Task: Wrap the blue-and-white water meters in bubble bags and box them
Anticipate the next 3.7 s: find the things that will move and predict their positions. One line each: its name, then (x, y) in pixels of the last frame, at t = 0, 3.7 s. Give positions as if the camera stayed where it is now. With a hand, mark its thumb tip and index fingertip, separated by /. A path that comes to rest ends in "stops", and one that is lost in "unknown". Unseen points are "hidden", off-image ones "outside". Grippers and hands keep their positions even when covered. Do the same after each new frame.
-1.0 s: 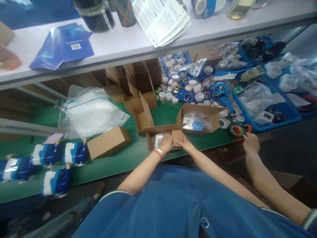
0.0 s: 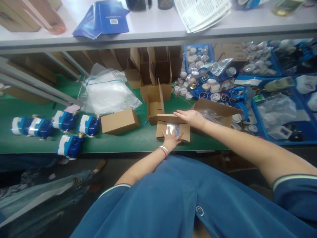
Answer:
small brown cardboard box: (173, 128) (162, 138)
left hand: (181, 142)/(183, 133) (223, 130)/(219, 122)
right hand: (183, 117)/(174, 113) (243, 116)/(249, 106)

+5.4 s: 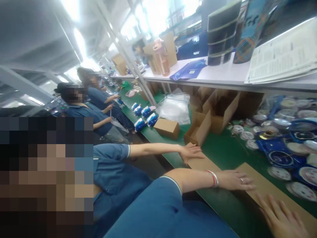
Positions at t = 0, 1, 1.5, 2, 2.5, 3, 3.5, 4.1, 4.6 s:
small brown cardboard box: (272, 198) (277, 202) (274, 205) (273, 204) (229, 164) stops
small brown cardboard box: (197, 130) (197, 130) (197, 130) (197, 130) (208, 137) (203, 130) (209, 137) stops
clear bubble bag: hidden hidden hidden hidden hidden hidden (173, 112) (145, 123) (132, 130)
right hand: (265, 212)/(262, 197) (259, 211)/(259, 194) (263, 213)/(270, 198) (245, 195)/(260, 186) (212, 137)/(218, 137) (208, 124)/(211, 122) (182, 145)/(185, 147) (150, 128)/(150, 130) (147, 113)/(154, 113)

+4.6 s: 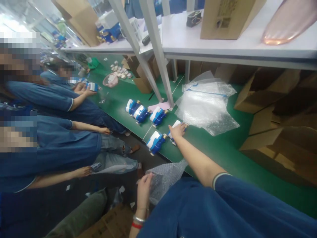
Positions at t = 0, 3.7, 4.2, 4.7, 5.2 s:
small brown cardboard box: hidden (263, 142) (255, 137) stops
blue-and-white water meter: (177, 131) outside outside stops
blue-and-white water meter: (156, 141) (156, 141) (158, 138) (170, 144) (182, 141)
clear bubble bag: (166, 180) outside outside stops
left hand: (152, 174)/(153, 176) (275, 162)/(273, 164) (163, 135)/(162, 133) (166, 139)/(164, 135) (183, 142)/(178, 135)
right hand: (171, 126)/(183, 123) outside (207, 134)/(201, 128) (196, 123)/(197, 117) (203, 128)/(202, 121)

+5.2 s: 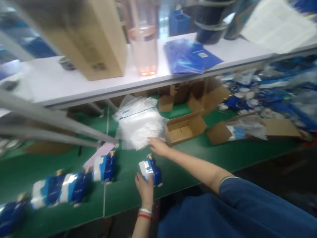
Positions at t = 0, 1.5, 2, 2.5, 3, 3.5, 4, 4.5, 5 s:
small brown cardboard box: (230, 132) (230, 129) (234, 127) (236, 129) (242, 130) (249, 130) (248, 131) (251, 128) (254, 130)
blue-and-white water meter: (238, 132) (240, 131) (246, 131) (235, 131) hidden hidden hidden hidden hidden
clear bubble bag: (245, 129) (245, 129) (251, 129) (238, 130) hidden hidden hidden hidden hidden
left hand: (152, 175)/(142, 171) (255, 125)/(248, 124) (247, 129)/(242, 123) (253, 138)/(250, 128) (250, 138)/(249, 130) (251, 143)/(251, 134) (239, 141)/(238, 131) (235, 140)/(237, 133) (237, 142)/(238, 131)
right hand: (156, 148)/(151, 143) (261, 123)/(250, 122) (248, 131)/(246, 123) unknown

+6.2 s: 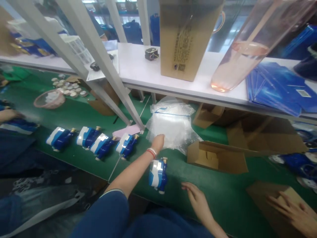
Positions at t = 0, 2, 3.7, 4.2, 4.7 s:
small brown cardboard box: (216, 157) (216, 157) (216, 157) (216, 151) (218, 163)
blue-and-white water meter: (158, 175) (195, 226) (255, 180) (231, 171) (216, 165)
clear bubble bag: (169, 132) (181, 187) (293, 205) (249, 180) (225, 167)
left hand: (161, 140)/(163, 141) (167, 221)/(169, 209) (257, 227)/(251, 216) (200, 151)/(198, 142) (218, 176)/(219, 165)
right hand: (188, 187)/(182, 183) outside/(194, 219) (270, 191)/(262, 173) unknown

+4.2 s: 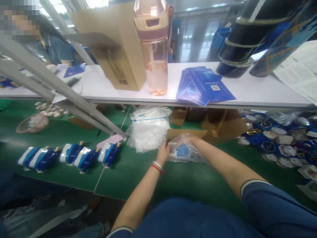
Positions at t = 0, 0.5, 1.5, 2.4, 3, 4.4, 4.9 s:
small brown cardboard box: (184, 144) (186, 154) (186, 154) (184, 157) (185, 156) (190, 157) (248, 188)
blue-and-white water meter: (192, 161) (185, 157) (186, 156) hidden hidden hidden hidden
clear bubble bag: (199, 163) (187, 156) (186, 156) hidden hidden hidden hidden
left hand: (169, 147)/(168, 140) (183, 166)/(183, 156) (196, 172)/(195, 158) (193, 173)/(192, 165) (179, 166)/(182, 157) (175, 154)/(176, 148) (178, 143)/(179, 134)

